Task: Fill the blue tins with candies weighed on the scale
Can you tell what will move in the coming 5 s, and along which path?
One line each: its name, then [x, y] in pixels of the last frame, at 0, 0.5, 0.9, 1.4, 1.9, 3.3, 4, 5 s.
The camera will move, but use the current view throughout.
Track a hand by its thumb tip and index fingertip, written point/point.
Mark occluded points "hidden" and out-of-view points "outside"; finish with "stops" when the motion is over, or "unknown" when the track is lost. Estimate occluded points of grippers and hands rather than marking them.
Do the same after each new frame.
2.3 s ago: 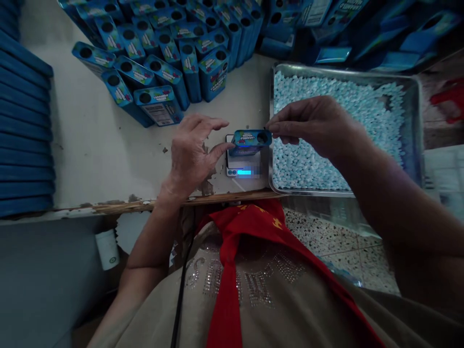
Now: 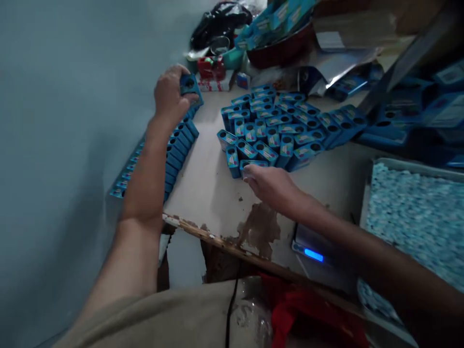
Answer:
blue candy tin: [252, 168] [261, 175] [300, 186] [341, 223] stops
left hand: [194, 108]/[187, 81] [206, 113]/[195, 112] [222, 100]/[209, 92] [214, 162]/[199, 160] [243, 188]/[235, 176] [256, 199]/[254, 193] [334, 214]/[333, 206] [292, 193]/[279, 192]
right hand: [248, 179]/[244, 181] [250, 187]/[260, 188] [312, 198]/[302, 194] [379, 245]/[371, 224] [399, 251]/[395, 247] [377, 235]/[348, 222] [431, 251]/[429, 249] [390, 254]/[381, 231]

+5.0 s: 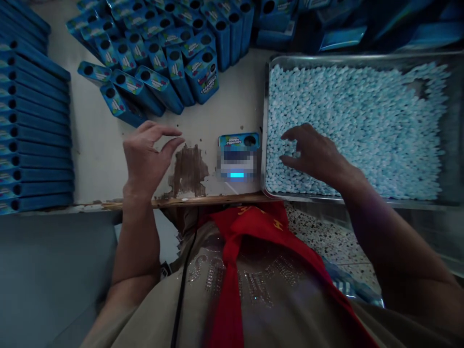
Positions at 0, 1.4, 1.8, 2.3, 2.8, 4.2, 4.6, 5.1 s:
blue candy tin: [239, 146] [239, 146] [239, 146] [239, 146] [239, 146] [130, 91] [5, 20] hidden
blue candy tin: [203, 75] [203, 75] [203, 75] [203, 75] [203, 75] [203, 75] [197, 89] [211, 101]
left hand: [185, 131]/[181, 137] [169, 134]/[169, 137] [169, 134]/[169, 137] [171, 132]/[168, 137] [169, 130]/[168, 137] [130, 102]/[123, 73] outside [48, 27]/[22, 33]
right hand: [283, 157]/[279, 142] [257, 142]/[243, 143] [258, 136]/[247, 140] [251, 143]/[245, 143] [250, 141]/[246, 143] [207, 92]/[215, 82] [201, 91]/[205, 94] [216, 105]/[220, 111]

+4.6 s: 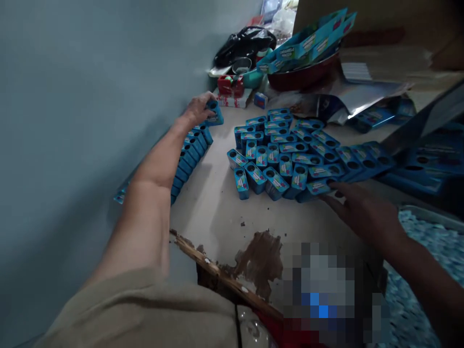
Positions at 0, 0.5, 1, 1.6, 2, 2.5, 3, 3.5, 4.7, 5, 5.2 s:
blue candy tin: [318, 189] [339, 215] [358, 282] stops
left hand: [213, 108]/[212, 104] [229, 118]/[213, 115] [210, 180]/[213, 160] [244, 217]/[241, 211] [264, 225]/[264, 223] [261, 226]/[262, 225] [261, 224]/[263, 221] [273, 220]/[276, 216] stops
right hand: [323, 195]/[324, 197] [346, 224]/[345, 229] [414, 318]/[407, 302] [454, 334]/[439, 317] [456, 334]/[439, 319] [406, 306]/[373, 288] [455, 309]/[424, 295] [428, 318]/[411, 300] [396, 310]/[377, 287] [414, 327]/[405, 311] [431, 277]/[430, 268]

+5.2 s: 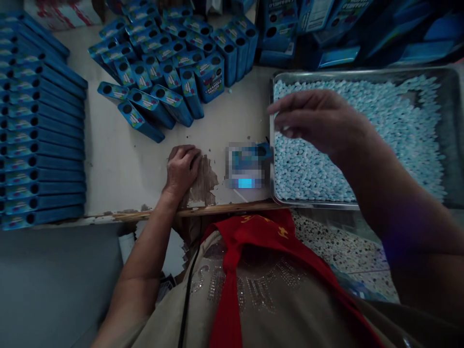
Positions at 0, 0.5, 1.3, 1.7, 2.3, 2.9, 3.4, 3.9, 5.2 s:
blue candy tin: [251, 157] [251, 157] [251, 157] [254, 154] outside [28, 49] hidden hidden hidden
blue candy tin: [173, 105] [173, 105] [173, 105] [173, 105] [173, 105] [167, 113] [170, 120] [238, 153] [245, 154]
left hand: [198, 156]/[200, 154] [198, 157]/[201, 155] [199, 155]/[200, 154] [251, 165]/[254, 144] outside [66, 62]/[49, 66] [91, 85]/[56, 50] [118, 134]/[114, 131] [152, 152]/[152, 151]
right hand: [272, 122]/[269, 115] [231, 95]/[235, 95] [317, 127]/[321, 129] [296, 145]/[288, 144] [171, 130]/[170, 123] [182, 109]/[170, 120] [177, 109]/[179, 120] [249, 151]/[251, 154] [300, 151]/[293, 152]

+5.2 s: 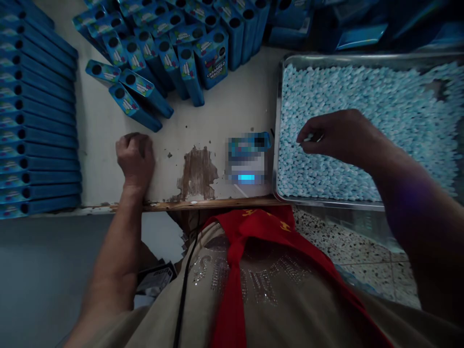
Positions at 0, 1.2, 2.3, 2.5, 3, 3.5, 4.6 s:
left hand: [148, 142]/[148, 141] [147, 142]/[148, 143] [147, 141]/[147, 141] [147, 143]/[146, 140] [149, 142]/[146, 137] [151, 143]/[149, 136] [158, 146]/[153, 139]
right hand: [305, 146]/[298, 147] [287, 146]/[281, 131] [257, 137]/[252, 138] [259, 141]/[253, 142] [266, 143]/[265, 144] [256, 178]/[256, 178] [263, 232]/[265, 234]

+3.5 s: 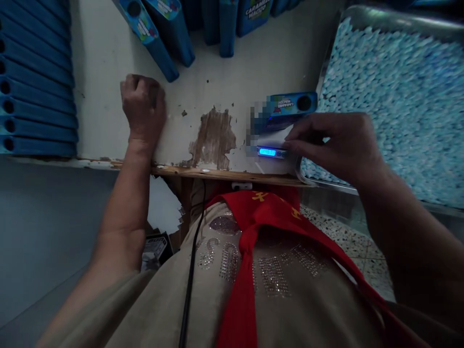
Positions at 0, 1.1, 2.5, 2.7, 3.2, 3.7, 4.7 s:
left hand: [158, 97]/[157, 88] [167, 100]/[162, 89] [188, 214]/[181, 211] [186, 192]/[180, 186] [183, 180]/[182, 177] [177, 191]/[172, 193] [229, 65]/[232, 63]
right hand: [285, 145]/[284, 146] [272, 209]/[273, 212] [264, 200]/[273, 197] [267, 181]/[271, 181] [268, 169]/[268, 161] [285, 195]/[285, 197] [329, 134]/[336, 133]

